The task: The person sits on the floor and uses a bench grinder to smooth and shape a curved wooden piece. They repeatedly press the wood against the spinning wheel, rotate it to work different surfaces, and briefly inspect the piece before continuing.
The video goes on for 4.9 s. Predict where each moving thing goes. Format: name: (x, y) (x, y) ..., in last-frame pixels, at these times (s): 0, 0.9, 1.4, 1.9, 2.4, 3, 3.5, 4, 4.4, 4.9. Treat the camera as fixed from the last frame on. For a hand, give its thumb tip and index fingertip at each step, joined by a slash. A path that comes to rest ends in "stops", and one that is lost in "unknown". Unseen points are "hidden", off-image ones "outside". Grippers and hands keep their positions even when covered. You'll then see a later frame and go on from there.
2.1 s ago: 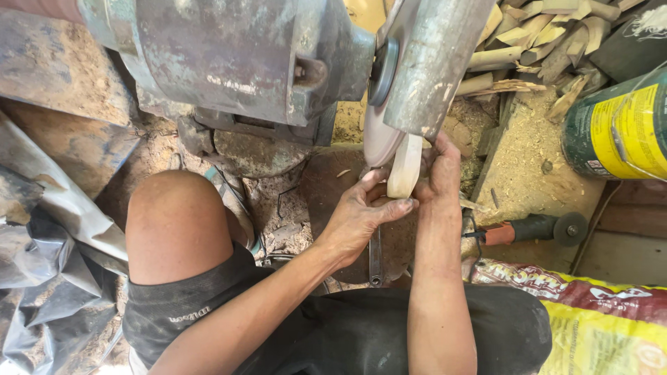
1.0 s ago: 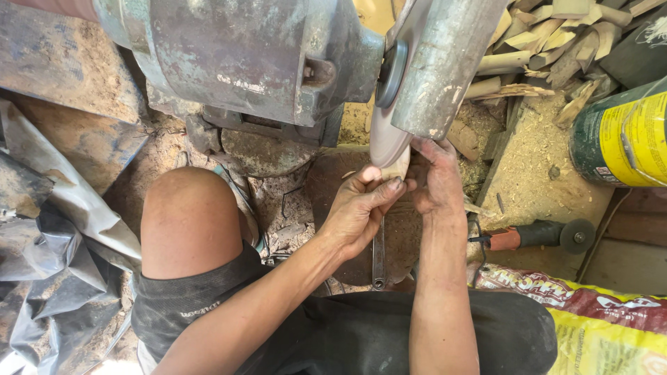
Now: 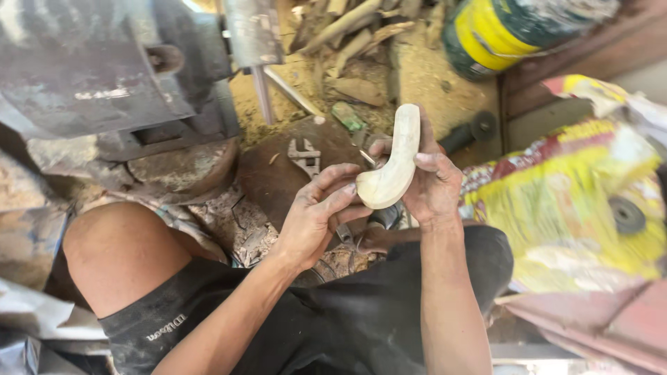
smooth pale curved wooden handle: (397, 165) outside outside outside stops
rough curved wooden block with dark stripe: hidden hidden hidden hidden hidden hidden (397, 325) outside outside (380, 282)
left hand: (350, 184)/(360, 171) outside/(520, 374) outside/(508, 360) (490, 355)/(487, 342) (477, 352)/(478, 343) (470, 348)/(470, 340) (479, 355)/(478, 346) outside outside/(484, 373) (340, 272)/(391, 282)
right hand: (423, 160)/(408, 105) outside/(592, 370) (413, 371)/(416, 372) (377, 344)/(377, 339) (391, 300)/(401, 300) (378, 297)/(386, 296) (392, 320)/(405, 322) outside outside (445, 296)/(407, 250)

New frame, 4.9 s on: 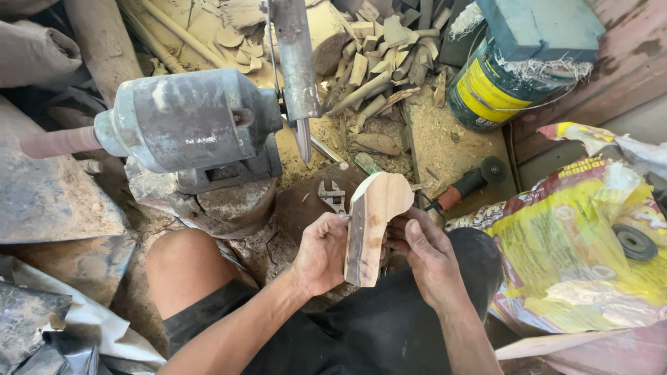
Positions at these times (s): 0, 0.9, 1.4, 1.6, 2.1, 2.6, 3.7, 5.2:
rough curved wooden block with dark stripe: (372, 224) (383, 220) (547, 270) (579, 331) (509, 349) (495, 334) (488, 343) (363, 108)
left hand: (344, 216)/(381, 225) (360, 211)/(386, 212) (534, 282)/(540, 257) (584, 360)/(581, 319) outside/(513, 363) (491, 358)/(489, 342) (486, 359)/(481, 343) (361, 139)/(369, 150)
right hand: (413, 222)/(392, 207) (410, 197)/(399, 187) (585, 286)/(572, 245) (638, 367)/(624, 341) outside outside outside (360, 114)/(352, 119)

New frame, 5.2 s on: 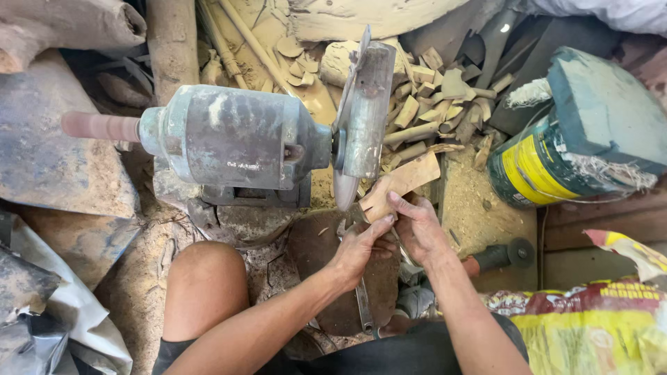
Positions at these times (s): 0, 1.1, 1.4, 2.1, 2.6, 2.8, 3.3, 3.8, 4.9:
rough curved wooden block with dark stripe: (400, 184) (380, 154) (388, 164) (372, 192) (365, 192) (366, 192) (364, 209) (366, 217) (413, 261)
left hand: (387, 219)/(393, 226) (378, 192)/(383, 203) (384, 200)/(390, 201) (389, 215)/(396, 228) (382, 209)/(389, 221) (381, 204)/(388, 217) (385, 230)/(390, 238) (398, 256)/(400, 262) (363, 256)/(379, 227)
right hand: (395, 193)/(385, 190) (373, 172)/(367, 162) (387, 169)/(380, 170) (373, 178)/(383, 152) (363, 170)/(368, 142) (364, 166)/(372, 142) (361, 187)/(370, 160) (365, 202)/(366, 175) (431, 244)/(416, 246)

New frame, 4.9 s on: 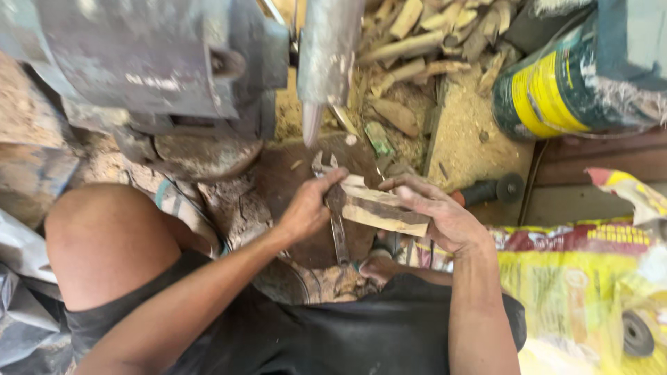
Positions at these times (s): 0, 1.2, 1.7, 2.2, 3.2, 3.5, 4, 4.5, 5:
rough curved wooden block with dark stripe: (384, 209) (353, 90) (361, 78) (350, 92) (358, 84) (355, 83) (335, 116) (334, 123) (343, 117)
left hand: (329, 202)/(348, 170) (351, 139)/(358, 157) (341, 126)/(341, 128) (342, 138)/(343, 152) (338, 130)/(342, 139) (338, 131)/(341, 143) (337, 153)/(342, 173) (340, 146)/(341, 164) (336, 135)/(340, 144)
right hand: (406, 196)/(388, 194) (361, 81)/(338, 97) (355, 74)/(339, 81) (342, 80)/(328, 82) (340, 78)/(329, 82) (336, 76)/(325, 83) (336, 95)/(322, 112) (341, 88)/(332, 99) (331, 95)/(330, 92)

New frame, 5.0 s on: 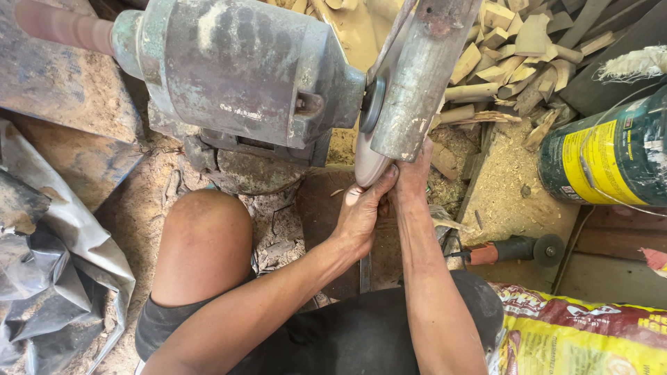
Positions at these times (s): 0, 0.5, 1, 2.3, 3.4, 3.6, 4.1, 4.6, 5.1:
rough curved wooden block with dark stripe: (399, 158) (403, 175) (390, 179) (388, 161) (382, 165) (387, 163) (421, 132) (404, 161) (400, 161)
left hand: (391, 175)/(390, 183) (411, 221)/(400, 229) (401, 215)/(400, 218) (392, 183)/(392, 204) (385, 194)/(383, 220) (387, 185)/(388, 204) (391, 173)/(391, 191) (407, 216)/(404, 212) (398, 202)/(395, 230)
right hand: (392, 136)/(389, 132) (430, 161)/(407, 148) (415, 150)/(387, 147) (398, 136)/(385, 143) (397, 142)/(379, 164) (395, 141)/(393, 142) (400, 130)/(386, 137) (415, 139)/(391, 145) (418, 141)/(407, 133)

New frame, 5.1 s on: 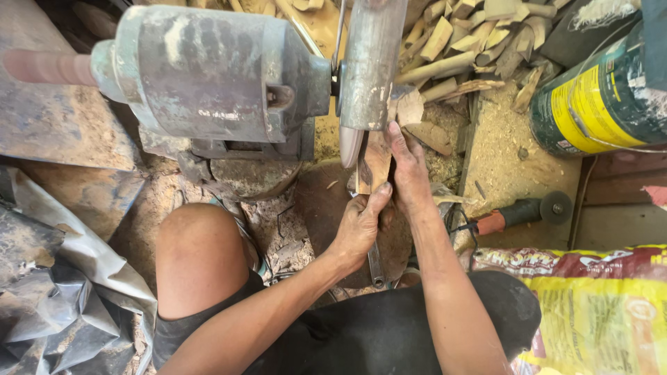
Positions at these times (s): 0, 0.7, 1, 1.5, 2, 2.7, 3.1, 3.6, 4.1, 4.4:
rough curved wooden block with dark stripe: (381, 148) (379, 147) (370, 157) (367, 165) (372, 154) (375, 138) (372, 159) (371, 148) (390, 139) (415, 153)
left hand: (385, 188)/(388, 215) (377, 166)/(379, 184) (377, 175)/(381, 193) (378, 189)/(375, 221) (376, 163)/(381, 174) (379, 172)/(384, 192) (380, 193)/(385, 221) (376, 167)/(381, 181) (386, 164)/(388, 173) (403, 202)/(389, 189)
right hand: (395, 125)/(386, 120) (374, 128)/(371, 131) (377, 135)/(362, 139) (381, 134)/(357, 144) (377, 125)/(377, 117) (381, 122)/(366, 135) (377, 134)/(361, 160) (379, 121)/(369, 125) (399, 118)/(379, 123) (455, 138)/(402, 141)

